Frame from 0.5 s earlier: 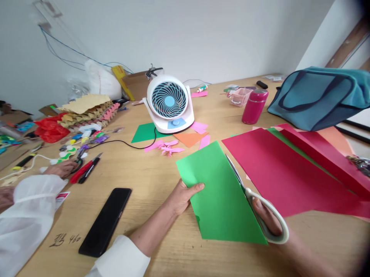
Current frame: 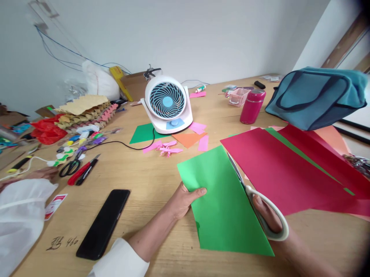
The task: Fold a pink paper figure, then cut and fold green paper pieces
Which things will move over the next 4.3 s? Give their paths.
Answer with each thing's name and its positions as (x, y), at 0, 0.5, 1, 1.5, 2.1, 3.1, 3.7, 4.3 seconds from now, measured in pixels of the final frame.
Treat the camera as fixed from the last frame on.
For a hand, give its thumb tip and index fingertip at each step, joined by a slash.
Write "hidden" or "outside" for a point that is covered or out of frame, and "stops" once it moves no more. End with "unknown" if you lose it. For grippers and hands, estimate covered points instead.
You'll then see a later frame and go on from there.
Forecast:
white-handled scissors: (254, 197) (255, 196) (255, 195) (259, 183) (262, 172) (279, 176) stops
green paper sheet: (223, 202) (226, 207) (226, 209) (227, 213) (213, 193) (211, 178) (225, 225) (205, 182)
left hand: (208, 191)/(207, 178) (210, 194)/(209, 181) (212, 197)/(211, 183) (214, 200)/(213, 185) (207, 187)/(202, 178) (204, 188)/(202, 179) (206, 196)/(211, 195) (199, 178)/(195, 173)

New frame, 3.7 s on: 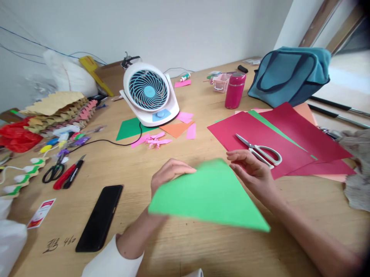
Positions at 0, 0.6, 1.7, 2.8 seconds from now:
green paper sheet: (209, 196) (193, 166) (198, 171) (206, 173)
left hand: (191, 175)/(197, 174) (187, 162)/(183, 159) (190, 165)/(187, 163) (190, 161)/(185, 168)
right hand: (233, 165)/(230, 160) (222, 172)/(217, 165) (220, 175)/(214, 164) (231, 168)/(226, 166)

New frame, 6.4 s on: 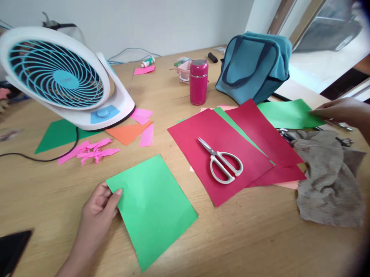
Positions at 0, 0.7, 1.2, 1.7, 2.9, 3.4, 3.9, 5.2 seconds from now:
green paper sheet: (152, 208) (154, 210) (153, 214) (150, 211) (140, 206) (142, 212) (146, 213) (151, 216)
green paper sheet: (289, 114) (245, 127) stops
left hand: (129, 189)/(122, 183) (127, 190)/(123, 184) (123, 193)/(122, 187) (118, 194)/(122, 181) (121, 206)/(129, 191) (95, 214)/(123, 211) (117, 215)/(121, 219) (120, 212)/(116, 217)
right hand: (305, 109)/(320, 117) (334, 90)/(334, 94) unknown

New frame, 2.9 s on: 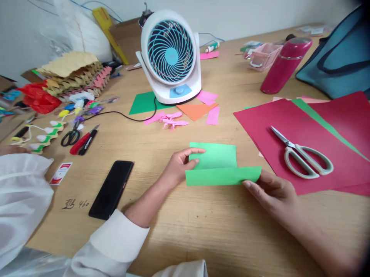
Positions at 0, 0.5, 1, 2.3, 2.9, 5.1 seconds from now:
green paper sheet: (219, 165) (228, 169) (228, 172) (231, 176) (232, 176) (233, 179)
left hand: (201, 162)/(204, 154) (195, 158)/(208, 164) (208, 164)/(204, 171) (207, 164)/(200, 168) (209, 163)/(201, 149) (208, 163)/(200, 170)
right hand: (243, 184)/(238, 180) (251, 171)/(248, 170) (254, 169)/(257, 176) (255, 168)/(256, 166) (256, 169)/(261, 169) (262, 168)/(261, 169)

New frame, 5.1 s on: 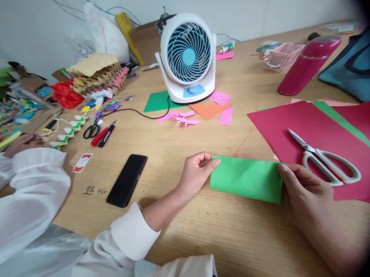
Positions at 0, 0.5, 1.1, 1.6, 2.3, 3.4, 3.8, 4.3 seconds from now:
green paper sheet: (246, 178) (245, 178) (243, 178) (242, 178) (243, 179) (239, 183) (236, 186) (238, 187)
left hand: (222, 161)/(213, 167) (221, 159)/(212, 167) (220, 159)/(215, 166) (219, 159)/(214, 163) (218, 160)/(214, 165) (217, 164)/(212, 167) (208, 169)/(209, 171) (219, 175)/(236, 175)
right hand: (278, 169)/(276, 171) (277, 167)/(275, 172) (275, 168)/(273, 172) (272, 167)/(271, 171) (269, 168)/(270, 171) (261, 173)/(262, 174) (256, 174)/(259, 178) (256, 173)/(264, 170)

